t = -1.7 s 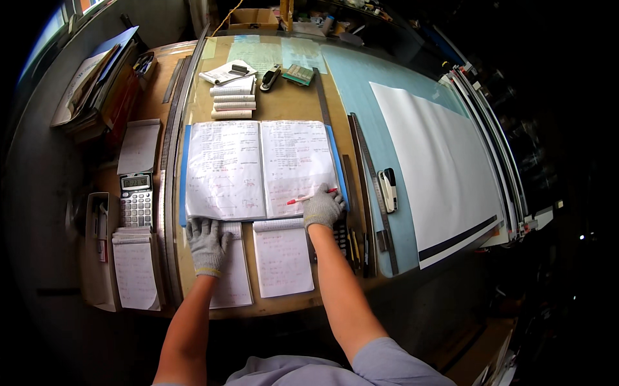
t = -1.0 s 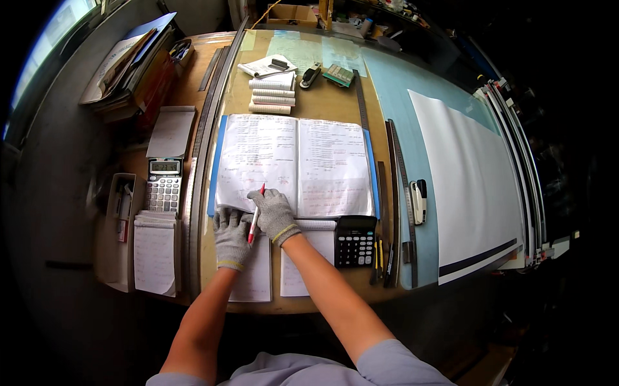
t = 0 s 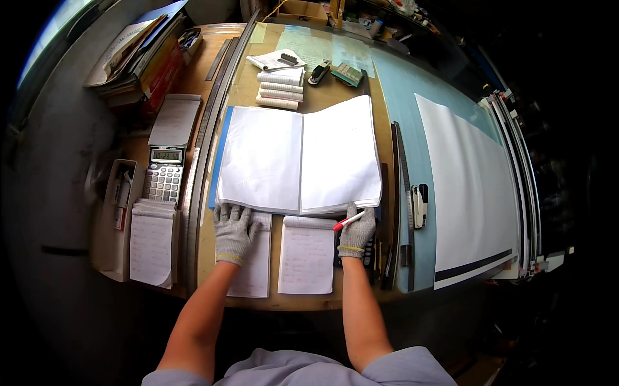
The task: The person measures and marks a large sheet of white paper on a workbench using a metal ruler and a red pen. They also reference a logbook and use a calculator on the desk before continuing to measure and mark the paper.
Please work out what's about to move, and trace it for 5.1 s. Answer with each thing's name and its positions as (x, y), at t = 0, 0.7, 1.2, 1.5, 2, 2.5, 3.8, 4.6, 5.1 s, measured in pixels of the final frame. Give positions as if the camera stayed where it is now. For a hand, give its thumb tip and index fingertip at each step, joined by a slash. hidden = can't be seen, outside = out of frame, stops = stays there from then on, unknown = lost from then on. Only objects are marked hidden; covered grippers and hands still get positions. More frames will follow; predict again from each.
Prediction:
red and white pen: (350, 220) (277, 202) (315, 218) (235, 201) (306, 205) (364, 211) (299, 213) (275, 191) (250, 193)
left hand: (257, 224)/(246, 204) (254, 224)/(247, 199) (251, 226)/(245, 207) (249, 230)/(248, 225) (255, 229)/(248, 232) (255, 229)/(248, 231) (252, 225)/(244, 199) (252, 225)/(243, 200) (251, 226)/(240, 203)
right hand: (351, 204)/(357, 206) (273, 187)/(281, 186) (305, 200)/(313, 201) (236, 197)/(234, 185) (289, 185)/(292, 181) (364, 193)/(366, 189) (292, 201)/(302, 193) (273, 193)/(279, 179) (247, 200)/(257, 183)

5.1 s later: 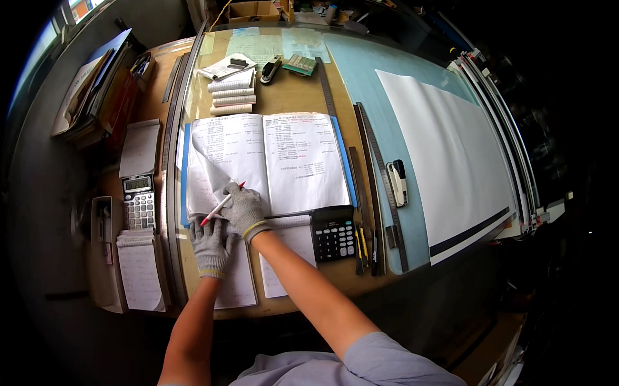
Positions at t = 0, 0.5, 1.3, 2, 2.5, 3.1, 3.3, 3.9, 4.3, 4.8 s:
red and white pen: (222, 204) (229, 200) (221, 218) (223, 213) stops

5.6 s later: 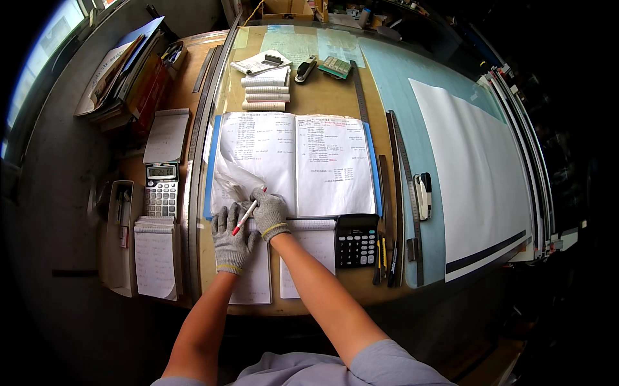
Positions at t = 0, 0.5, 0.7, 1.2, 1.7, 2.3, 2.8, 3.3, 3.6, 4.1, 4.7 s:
red and white pen: (249, 211) (249, 212) (249, 211) (249, 212) (249, 211) (249, 211) (249, 211) (249, 211) (249, 211) (252, 215) (349, 202)

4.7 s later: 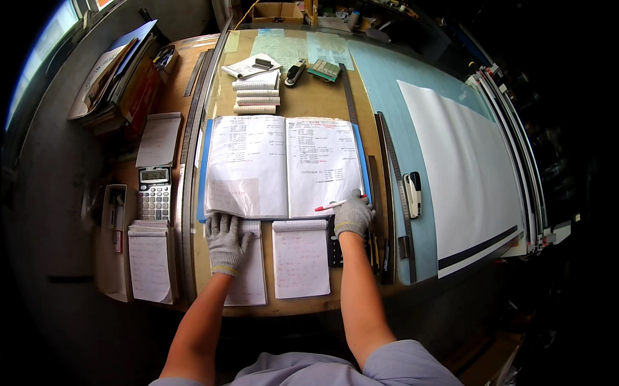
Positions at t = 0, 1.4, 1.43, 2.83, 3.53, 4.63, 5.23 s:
red and white pen: (339, 203) (300, 190) (283, 194) (337, 181) (299, 181) (238, 211) (239, 209)
right hand: (336, 203)/(357, 194) (307, 183)/(310, 178) (295, 185)/(298, 181) (329, 184)/(356, 174) (294, 182)/(301, 174) (234, 209)/(236, 199) (237, 205)/(238, 204)

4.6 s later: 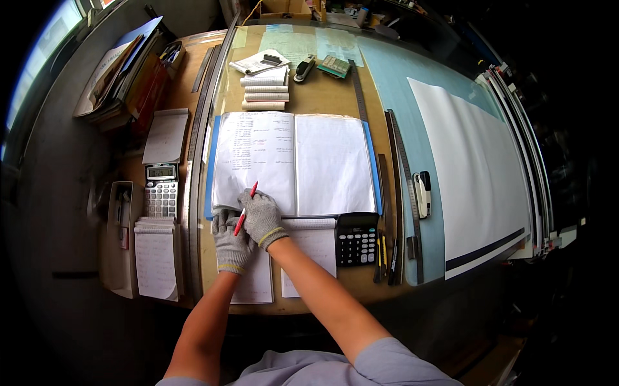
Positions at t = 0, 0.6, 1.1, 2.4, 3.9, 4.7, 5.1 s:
red and white pen: (246, 208) (246, 206) (246, 206) (248, 206) (288, 205) (368, 301) (392, 297)
left hand: (252, 234)/(241, 213) (253, 232)/(241, 210) (253, 232)/(242, 210) (252, 232)/(241, 211) (255, 231)/(243, 207) (240, 224)/(233, 203) (232, 218)/(227, 198)
right hand: (241, 207)/(244, 197) (245, 203)/(245, 201) (245, 202)/(246, 201) (246, 203)/(246, 200) (282, 198)/(283, 192) (361, 291)/(367, 292) (389, 288)/(393, 294)

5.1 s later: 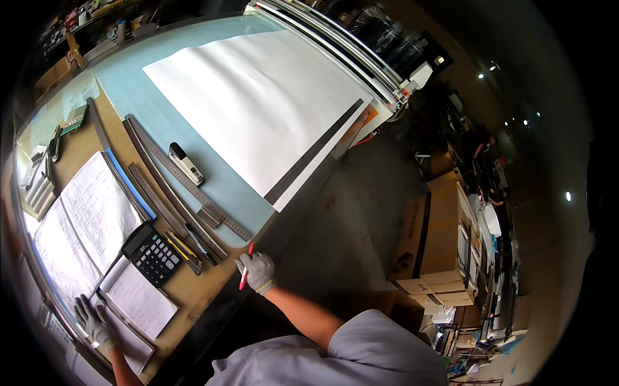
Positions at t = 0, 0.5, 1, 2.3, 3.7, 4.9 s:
red and white pen: (247, 266) (243, 266) (345, 216) (350, 134) (350, 123) (346, 128)
long metal ruler: (314, 150) (314, 150) (314, 150) (314, 150) (342, 121) (329, 138)
left hand: (94, 307)/(80, 296) (90, 313)/(75, 305) (242, 266)/(228, 249) (270, 226)/(257, 228) unknown
right hand: (236, 260)/(245, 262) (233, 262)/(242, 263) (335, 215)/(341, 215) (344, 134)/(347, 132) (346, 123)/(346, 117) (342, 129)/(343, 123)

